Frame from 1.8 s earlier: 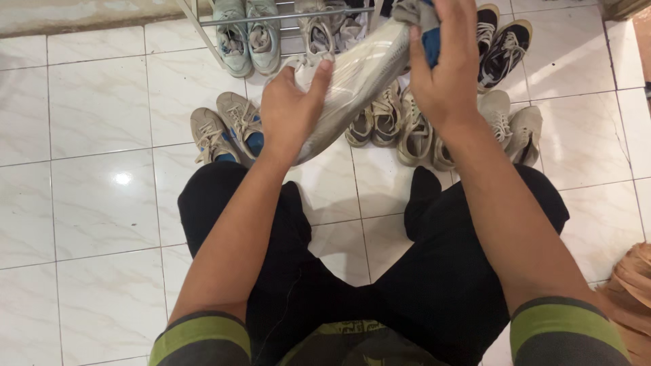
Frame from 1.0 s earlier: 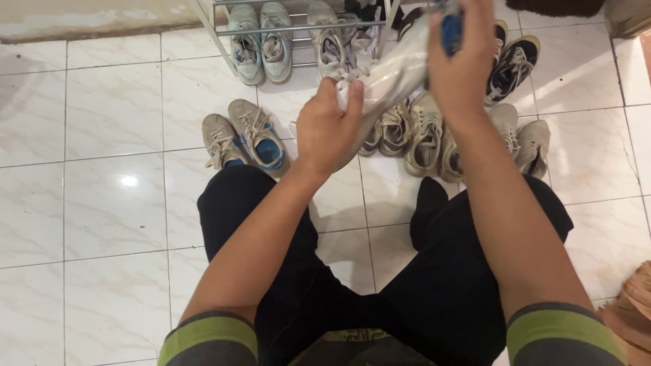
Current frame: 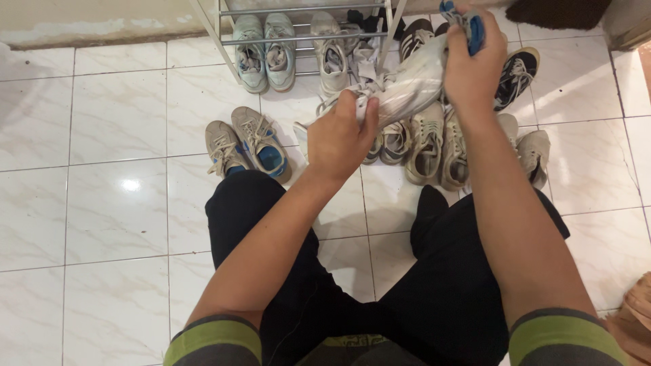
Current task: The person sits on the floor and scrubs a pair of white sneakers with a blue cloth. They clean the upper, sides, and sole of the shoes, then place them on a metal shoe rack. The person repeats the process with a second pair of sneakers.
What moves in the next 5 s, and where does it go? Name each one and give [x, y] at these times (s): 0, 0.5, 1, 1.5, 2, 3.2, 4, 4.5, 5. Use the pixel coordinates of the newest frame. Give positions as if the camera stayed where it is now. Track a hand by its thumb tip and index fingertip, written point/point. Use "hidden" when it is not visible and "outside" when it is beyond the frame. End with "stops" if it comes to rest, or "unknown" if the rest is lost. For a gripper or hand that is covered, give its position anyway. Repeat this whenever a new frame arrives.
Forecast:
white sneaker: [405, 89] [368, 79] [384, 86] [361, 86] [384, 87] [357, 83] [367, 80] [330, 56] [336, 62]
blue and gray cloth: [466, 25] [405, 46] [441, 49] [398, 49] [441, 49] [394, 56] [402, 61] [344, 115] [348, 115]
left hand: [375, 102]/[354, 109] [348, 82]/[331, 85] [357, 86]/[339, 90] [342, 79]/[330, 85] [356, 87]/[340, 91] [334, 75]/[318, 88] [342, 76]/[335, 91] [301, 59]/[304, 72] [313, 58]/[308, 65]
right hand: [453, 22]/[455, 8] [385, 72]/[411, 35] [424, 48]/[450, 18] [379, 76]/[398, 37] [429, 48]/[455, 13] [369, 102]/[381, 54] [379, 78]/[415, 37] [339, 150]/[331, 113] [354, 143]/[347, 104]

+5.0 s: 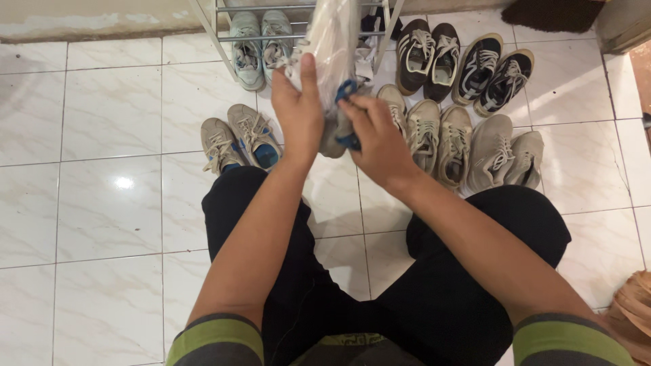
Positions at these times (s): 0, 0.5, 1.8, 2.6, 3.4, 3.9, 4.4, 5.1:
white sneaker: [332, 61] [300, 69] [326, 60] [330, 68] [308, 75] [356, 87] [338, 106] [346, 135]
blue and gray cloth: [344, 114] [357, 121] [339, 121] [364, 92] [378, 90] [404, 85] [385, 99] [354, 79]
left hand: [308, 57]/[304, 64] [265, 53]/[272, 60] [301, 62]/[293, 62] [303, 68]/[297, 71] [266, 58]/[276, 61] [322, 78]/[304, 97] [324, 70]/[313, 77] [337, 95]/[326, 96]
right hand: [350, 141]/[343, 103] [350, 136]/[353, 97] [343, 147]/[336, 104] [366, 119]/[363, 60] [369, 112]/[375, 73] [361, 95]/[371, 69] [353, 113]/[374, 79] [359, 115]/[354, 93]

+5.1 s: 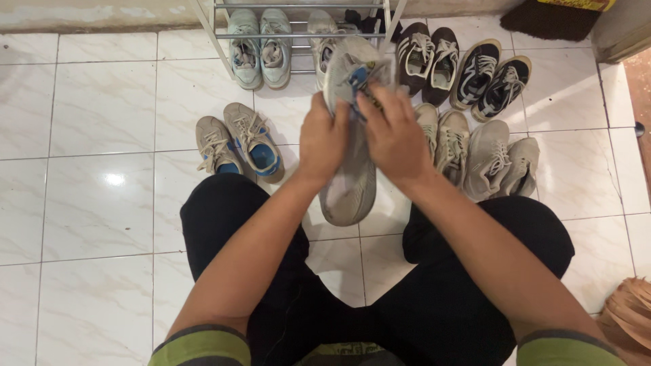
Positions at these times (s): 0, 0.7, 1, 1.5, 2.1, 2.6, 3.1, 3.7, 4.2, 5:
white sneaker: [351, 137] [359, 150] [339, 145] [356, 173] [333, 170] [339, 157] [344, 155] [324, 147] [335, 164] [335, 139]
blue and gray cloth: [363, 81] [368, 85] [349, 120] [371, 111] [349, 158] [359, 131] [375, 89] [340, 186] [349, 90] [347, 61]
left hand: [344, 97]/[333, 96] [354, 114]/[340, 113] [320, 97]/[319, 107] [354, 137]/[343, 137] [327, 121]/[322, 132] [332, 115]/[324, 115] [335, 114]/[332, 120] [302, 104]/[302, 109] [325, 112]/[328, 117] [326, 103]/[324, 102]
right hand: [366, 117]/[362, 95] [387, 110]/[376, 85] [366, 151]/[350, 131] [378, 124]/[383, 85] [355, 180]/[346, 152] [356, 161]/[349, 133] [374, 100]/[380, 77] [346, 207]/[335, 184] [348, 112]/[341, 85] [354, 80]/[355, 51]

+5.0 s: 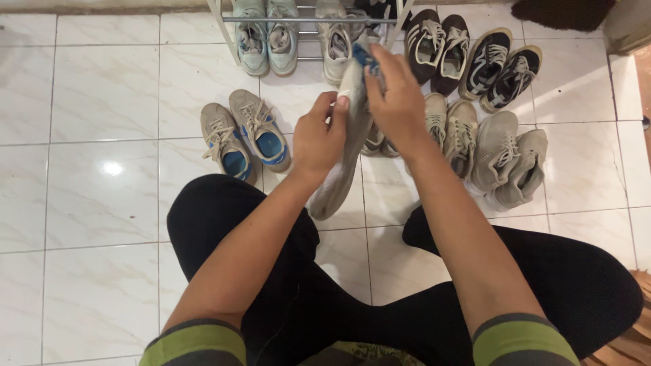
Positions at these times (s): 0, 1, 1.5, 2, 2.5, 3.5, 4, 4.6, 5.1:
white sneaker: [348, 137] [337, 122] [326, 124] [342, 128] [386, 102] [353, 81] [352, 88] [341, 87] [344, 89]
blue and gray cloth: [365, 58] [376, 75] [348, 146] [379, 148] [410, 131] [369, 149] [369, 107] [370, 131] [360, 123]
left hand: [342, 99]/[338, 99] [304, 75]/[314, 83] [294, 78]/[302, 89] [303, 84]/[309, 96] [374, 134]/[338, 133] [325, 100]/[314, 90] [322, 107]/[311, 90] [313, 94]/[305, 76] [319, 103]/[310, 87]
right hand: [371, 78]/[374, 47] [378, 93]/[377, 69] [349, 171]/[337, 153] [365, 166]/[385, 137] [394, 131]/[408, 119] [373, 170]/[369, 150] [359, 128]/[356, 108] [374, 145]/[371, 129] [351, 148]/[346, 128]

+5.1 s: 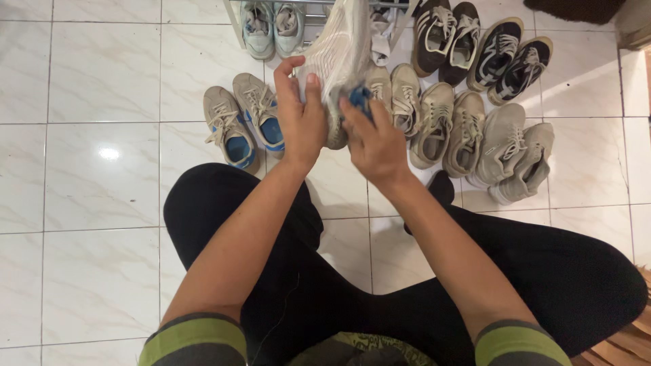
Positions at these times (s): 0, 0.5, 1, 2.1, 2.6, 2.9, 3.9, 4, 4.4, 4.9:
white sneaker: [338, 63] [348, 68] [330, 69] [309, 98] [360, 125] [354, 139] [329, 102] [324, 103] [334, 116] [339, 127]
blue and gray cloth: [355, 100] [379, 66] [351, 120] [332, 158] [367, 160] [367, 172] [383, 130] [384, 131] [367, 147] [360, 151]
left hand: [312, 78]/[302, 60] [313, 74]/[309, 62] [290, 78]/[282, 78] [288, 106]/[283, 106] [345, 158]/[352, 144] [348, 171]/[355, 160] [318, 137]/[310, 136] [317, 137]/[308, 138] [319, 146]/[312, 144] [324, 157]/[319, 152]
right hand: [346, 126]/[340, 105] [380, 83]/[385, 63] [345, 149]/[345, 123] [332, 172]/[332, 145] [366, 171]/[354, 127] [362, 172]/[357, 149] [381, 151]/[376, 130] [381, 150]/[377, 133] [362, 167]/[364, 143] [351, 134]/[353, 122]

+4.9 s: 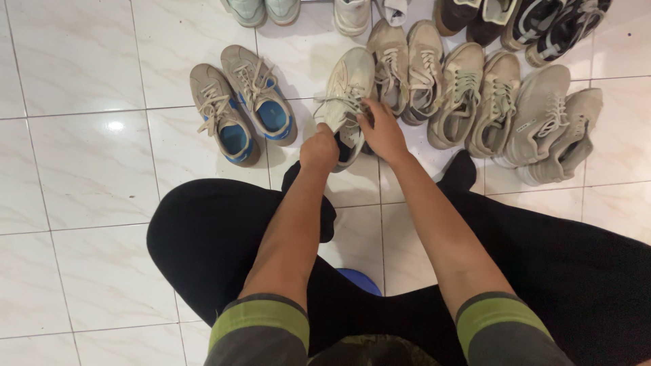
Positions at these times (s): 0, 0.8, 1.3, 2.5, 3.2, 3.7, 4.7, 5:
white sneaker: [346, 104] [339, 115] [345, 125] [337, 120] [344, 122] [341, 122] stops
left hand: [328, 141]/[322, 134] [347, 139]/[328, 124] [351, 105]/[348, 100] [346, 126]/[349, 114] [346, 134]/[339, 128] [324, 141]/[318, 136] [336, 112]/[322, 107] [337, 122]/[314, 90]
right hand: [360, 118]/[363, 102] [363, 108]/[362, 107] [378, 94]/[377, 93] [355, 124]/[358, 117] [363, 126]/[358, 113] [384, 128]/[384, 128] [346, 120]/[350, 117] [347, 123]/[347, 113]

